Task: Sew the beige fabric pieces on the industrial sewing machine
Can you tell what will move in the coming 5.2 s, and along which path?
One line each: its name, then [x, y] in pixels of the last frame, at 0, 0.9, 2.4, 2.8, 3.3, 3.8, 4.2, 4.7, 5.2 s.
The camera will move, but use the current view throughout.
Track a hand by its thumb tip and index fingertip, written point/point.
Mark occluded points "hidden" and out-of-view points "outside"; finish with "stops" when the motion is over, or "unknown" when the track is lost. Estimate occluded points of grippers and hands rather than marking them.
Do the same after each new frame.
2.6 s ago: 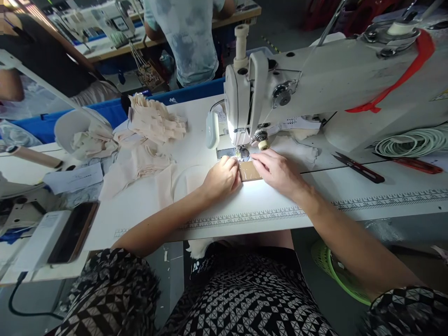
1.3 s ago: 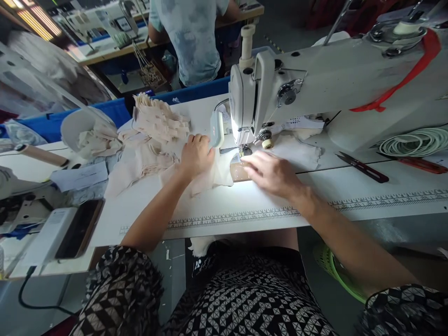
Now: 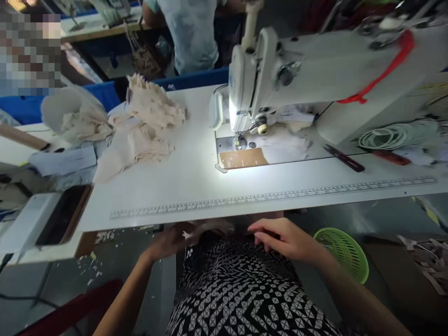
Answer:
sheer beige fabric piece: hidden hidden hidden [130, 157] [139, 169] [191, 180] [200, 178] [201, 176] [204, 174]
small white mesh piece: hidden [278, 144] hidden [284, 140] [252, 157] [234, 158] stops
right hand: [256, 231]/[248, 231] [287, 138]/[283, 140] unknown

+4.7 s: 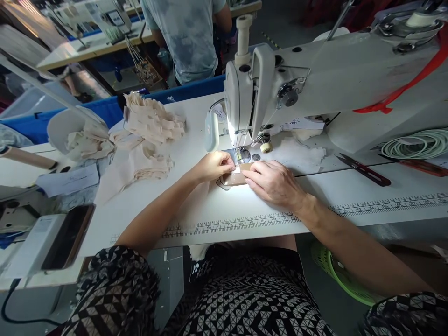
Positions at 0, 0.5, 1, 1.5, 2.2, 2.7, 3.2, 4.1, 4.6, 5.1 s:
sheer beige fabric piece: [202, 194] [204, 192] [204, 182] [202, 180] [201, 179] [200, 178] [200, 194] [172, 204] stops
sheer beige fabric piece: hidden hidden hidden hidden hidden hidden hidden hidden [128, 184] [156, 194]
small white mesh piece: [236, 174] [236, 174] [237, 173] [240, 164] hidden hidden [231, 175] [233, 179] stops
left hand: [233, 168]/[229, 171] [231, 166]/[231, 166] [234, 183]/[238, 176] [240, 172]/[239, 171] [240, 171]/[237, 175] [237, 167]/[237, 168] [218, 160]/[212, 170] [171, 173]/[172, 172] [155, 165]/[154, 169] unknown
right hand: [247, 178]/[246, 178] [241, 179]/[241, 179] [240, 178]/[239, 177] [255, 166]/[252, 166] [256, 148]/[262, 163] [259, 149]/[258, 158] [241, 170]/[241, 171] unknown

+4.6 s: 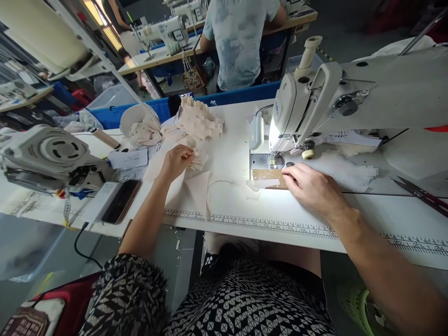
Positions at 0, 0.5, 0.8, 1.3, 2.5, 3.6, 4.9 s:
sheer beige fabric piece: [202, 193] [202, 193] [202, 193] [202, 193] [222, 182] [225, 180] [235, 181]
sheer beige fabric piece: [171, 168] [192, 181] [205, 189] [238, 190] [203, 183] [205, 179] [208, 184]
small white mesh piece: [265, 184] [263, 183] [264, 179] [266, 178] [270, 174] [273, 168] [254, 180]
right hand: [288, 175]/[282, 180] [283, 190]/[270, 189] [275, 187]/[267, 181] [277, 186]/[268, 180] [280, 182]/[275, 179] [291, 168]/[283, 167] [258, 195]/[253, 180]

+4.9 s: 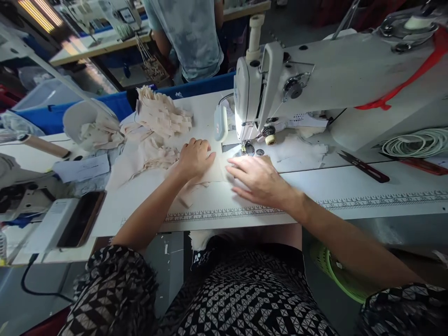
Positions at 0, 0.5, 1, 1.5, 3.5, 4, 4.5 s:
sheer beige fabric piece: [210, 175] [220, 223] [228, 232] [219, 236] hidden hidden hidden
sheer beige fabric piece: [183, 182] [176, 222] [195, 236] [199, 239] hidden hidden hidden
sheer beige fabric piece: hidden hidden hidden hidden hidden [137, 166] [156, 178]
small white mesh piece: hidden hidden hidden hidden hidden [296, 147] [240, 162]
left hand: [210, 151]/[210, 151] [192, 213]/[188, 210] [187, 241]/[177, 249] [199, 233]/[191, 241] [214, 162]/[216, 154] [162, 155]/[161, 154] [182, 152]/[180, 156]
right hand: [232, 185]/[227, 171] [236, 242]/[228, 248] [247, 218]/[244, 224] [250, 236]/[245, 238] unknown

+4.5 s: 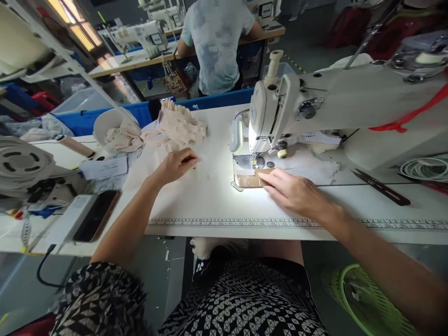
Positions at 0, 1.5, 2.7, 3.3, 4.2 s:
sheer beige fabric piece: [170, 182] [215, 192] [215, 183] stops
left hand: [196, 159]/[194, 163] [250, 172]/[246, 173] [253, 176]/[254, 174] [253, 176]/[254, 173] [243, 162]/[244, 160]
right hand: [271, 185]/[262, 175] [257, 181]/[254, 178] [270, 170]/[267, 174] [269, 154]/[268, 169] [271, 164]/[267, 169]

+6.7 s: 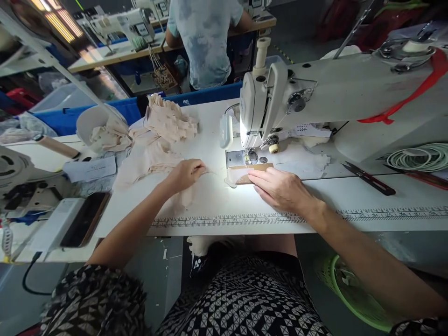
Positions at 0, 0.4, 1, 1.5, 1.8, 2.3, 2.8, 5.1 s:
sheer beige fabric piece: [206, 194] [206, 194] [206, 194] [206, 194] [199, 181] [200, 180] [201, 178] [228, 238]
sheer beige fabric piece: [182, 191] [216, 190] [220, 187] [219, 185] [180, 182] [181, 179] [182, 178] [199, 241]
small white mesh piece: [239, 175] [239, 174] [245, 170] [242, 171] [245, 171] [249, 164] [249, 162] hidden
left hand: [206, 169]/[205, 174] [239, 165]/[236, 169] [240, 165]/[237, 168] [239, 162]/[239, 165] [239, 178]/[246, 176] [244, 174]/[245, 173] [246, 172]/[246, 173] unknown
right hand: [257, 186]/[247, 180] [249, 181]/[242, 176] [258, 175]/[249, 172] [252, 174]/[249, 173] [251, 174]/[247, 170] [262, 165]/[258, 167] [262, 160]/[256, 163] [246, 227]/[244, 232]

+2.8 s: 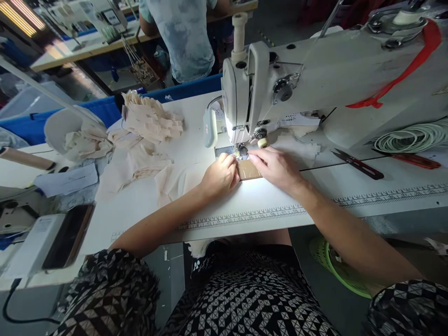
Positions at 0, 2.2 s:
sheer beige fabric piece: [190, 180] [225, 236]
sheer beige fabric piece: [169, 182] [196, 243]
right hand: [252, 155]/[246, 159] [242, 223]/[241, 228]

